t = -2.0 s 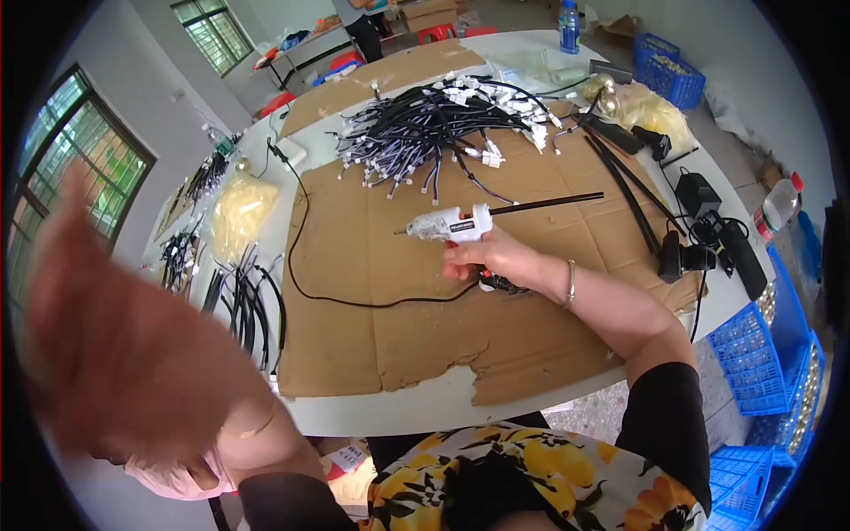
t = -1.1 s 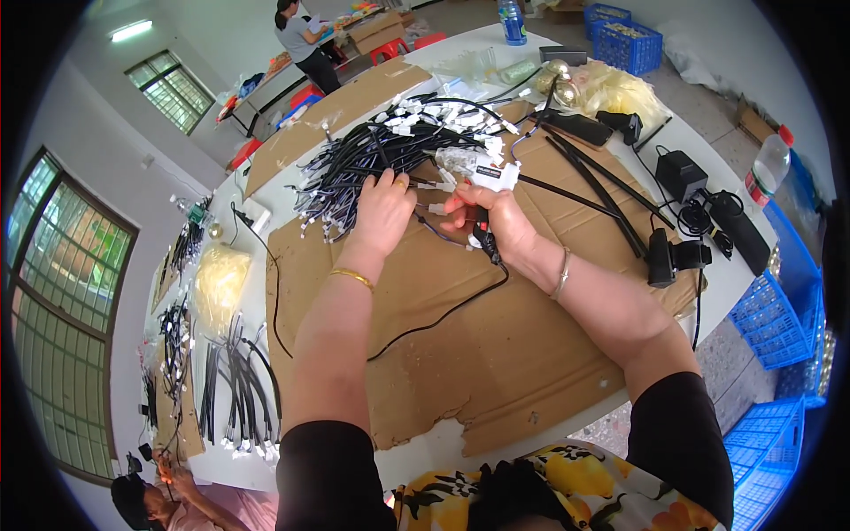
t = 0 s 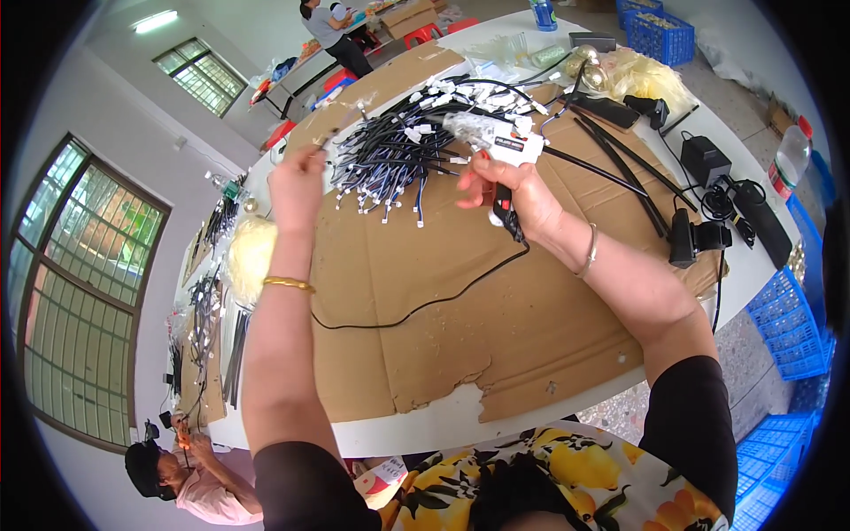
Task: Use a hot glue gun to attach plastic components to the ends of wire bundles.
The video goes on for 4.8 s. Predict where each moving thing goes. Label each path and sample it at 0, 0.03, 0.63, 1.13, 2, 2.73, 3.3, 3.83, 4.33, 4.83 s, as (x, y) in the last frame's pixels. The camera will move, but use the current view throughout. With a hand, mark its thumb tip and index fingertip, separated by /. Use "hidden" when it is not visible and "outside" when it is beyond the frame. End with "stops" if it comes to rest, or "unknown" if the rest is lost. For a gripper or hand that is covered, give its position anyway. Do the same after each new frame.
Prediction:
white hot glue gun: (498, 138) (489, 143) (462, 184) (447, 202) (419, 200) (442, 226) (444, 270) (444, 283) (441, 291) (441, 294)
black cable with white connector: (332, 134) (342, 139) (413, 233) (404, 241) (332, 246) (344, 234) (350, 243) (365, 237) (354, 237) (348, 238)
left hand: (317, 152)/(311, 151) (328, 157)/(322, 156) (353, 270)/(348, 264) (373, 284)/(376, 277) (367, 304)/(361, 276) (390, 310)/(383, 290) (395, 313)/(390, 297) stops
right hand: (480, 161)/(473, 167) (474, 166)/(467, 170) (455, 215)/(447, 214) (438, 240)/(436, 235) (418, 258)/(413, 252) (442, 267)/(438, 262) (446, 309)/(450, 298) (446, 317)/(448, 304) stops

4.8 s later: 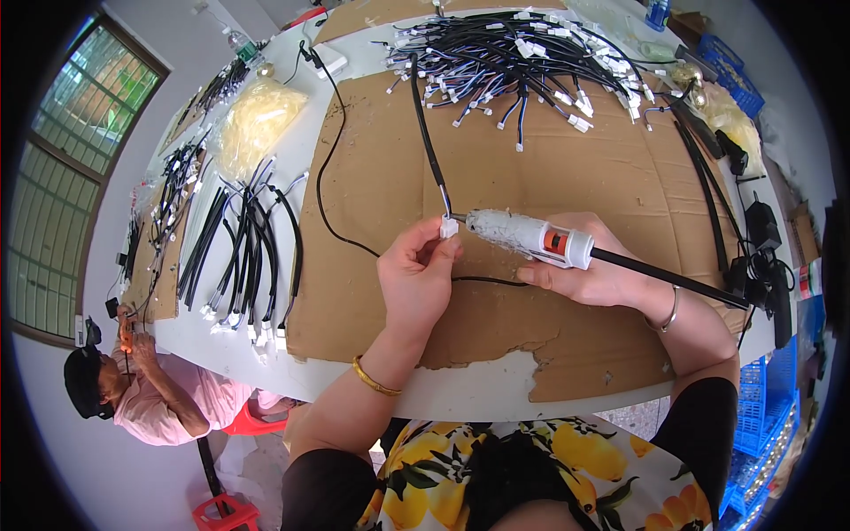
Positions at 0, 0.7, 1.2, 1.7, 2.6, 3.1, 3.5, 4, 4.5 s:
white hot glue gun: (534, 238) (536, 231) (541, 220) (541, 218) (543, 211) (550, 195) (549, 199) (543, 213) (536, 217)
black cable with white connector: (422, 125) (423, 121) (436, 121) (439, 123) (447, 122) (464, 129) (474, 130) (479, 133) (486, 140)
left hand: (452, 237)/(450, 222) (450, 237)/(450, 220) (445, 236)/(444, 219) (447, 236)/(446, 218) (450, 235)/(449, 215) (428, 227)/(433, 207) (422, 219)/(438, 205) (430, 228)/(437, 208) (432, 227)/(433, 208)
right hand: (531, 275)/(535, 252) (531, 272)/(531, 247) (534, 267)/(536, 250) (535, 267)/(536, 251) (537, 259)/(543, 247) (542, 238)/(548, 231) (540, 249)/(533, 228) (537, 261)/(542, 247) (532, 261)/(529, 241)

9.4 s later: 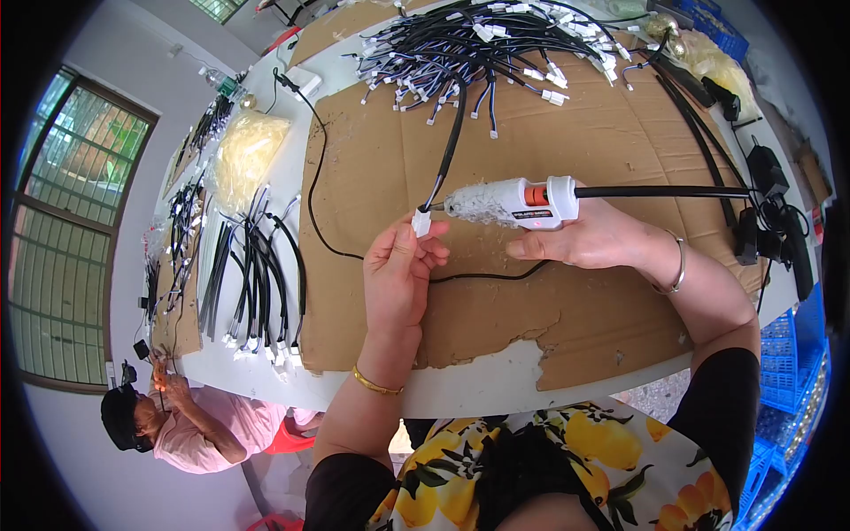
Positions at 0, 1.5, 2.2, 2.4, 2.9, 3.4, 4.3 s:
left hand: (403, 225)/(423, 209) (400, 227)/(422, 217) (408, 233)/(398, 213) (413, 232)/(403, 216) stops
right hand: (514, 251)/(506, 222) (520, 246)/(510, 221) (522, 247)/(534, 231) (520, 252)/(529, 233) (518, 253)/(511, 227) (518, 251)/(507, 221) (522, 256)/(511, 232)

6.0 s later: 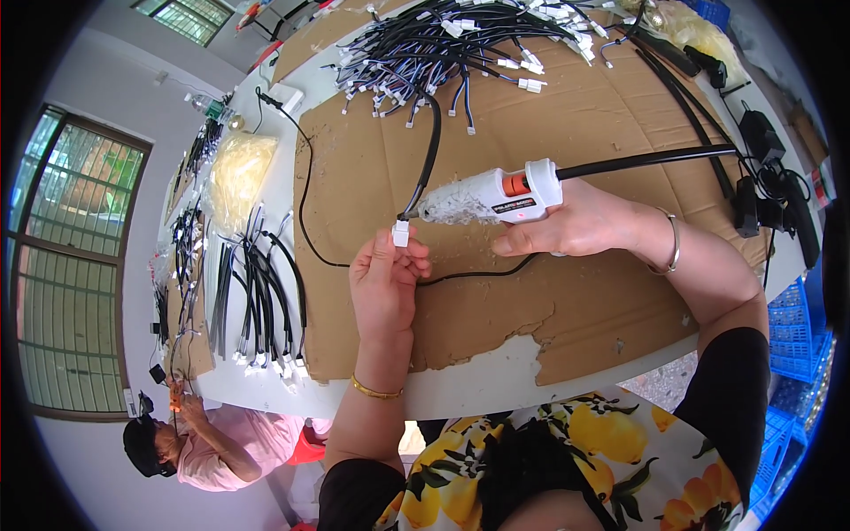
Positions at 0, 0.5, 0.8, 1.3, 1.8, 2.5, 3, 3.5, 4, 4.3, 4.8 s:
white hot glue gun: (495, 195) (493, 200) (492, 200) (495, 194) (495, 198) (496, 198) (494, 194) (500, 185) (505, 187) stops
black cable with white connector: (433, 146) (430, 140) (430, 138) (437, 140) (444, 138) (445, 142) (440, 143) (432, 138) (450, 148) (458, 150) (457, 152)
left hand: (380, 231)/(409, 233) (383, 233)/(414, 237) (384, 234)/(414, 238) (385, 234)/(414, 240) (386, 234)/(414, 244) (385, 234)/(414, 248) (383, 236)/(412, 254) (379, 234)/(408, 240) (392, 236)/(403, 221) (394, 238)/(394, 219) (395, 234)/(395, 218)
right hand: (504, 246)/(503, 230) (503, 254)/(487, 224) (503, 253)/(486, 225) (503, 244)/(506, 230) (504, 252)/(507, 236) (502, 252)/(498, 233) (501, 247)/(488, 224) (507, 240)/(513, 220) (513, 242)/(517, 223) (516, 239)/(514, 217) (517, 238)/(509, 213)

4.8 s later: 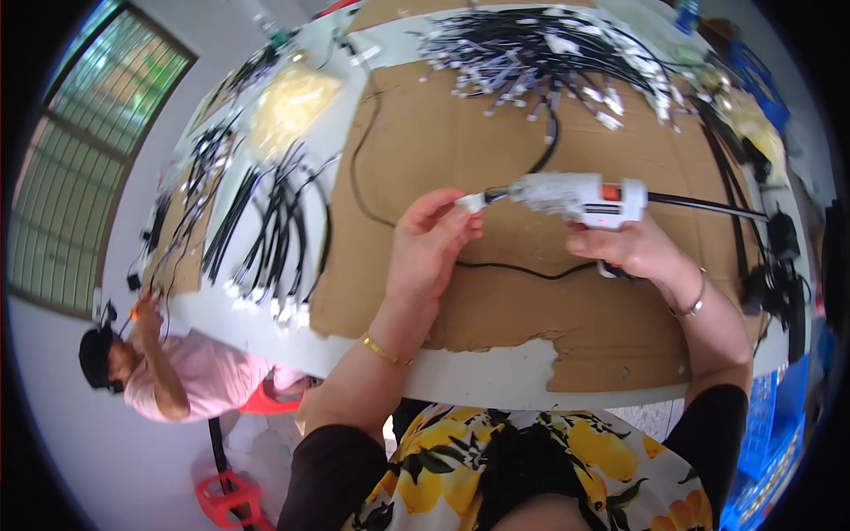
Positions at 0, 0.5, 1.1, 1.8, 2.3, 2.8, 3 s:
white hot glue gun: (582, 199) (603, 173) (595, 179) (593, 184) (590, 183) (586, 182) (596, 173)
black cable with white connector: (547, 153) (321, 63) (271, 188) (326, 231) (319, 237) (307, 255) (307, 255)
left hand: (457, 207)/(461, 192) (328, 104)/(336, 101) (236, 221)/(242, 217) (318, 303)/(308, 299) (318, 315)/(306, 308) (384, 311)/(380, 310) (416, 300)/(413, 299)
right hand: (573, 248)/(571, 223) (597, 211)/(594, 217) (593, 218)/(594, 224) (588, 225)/(580, 221) (588, 222)/(581, 222) (586, 222)/(576, 219) (597, 205)/(585, 206)

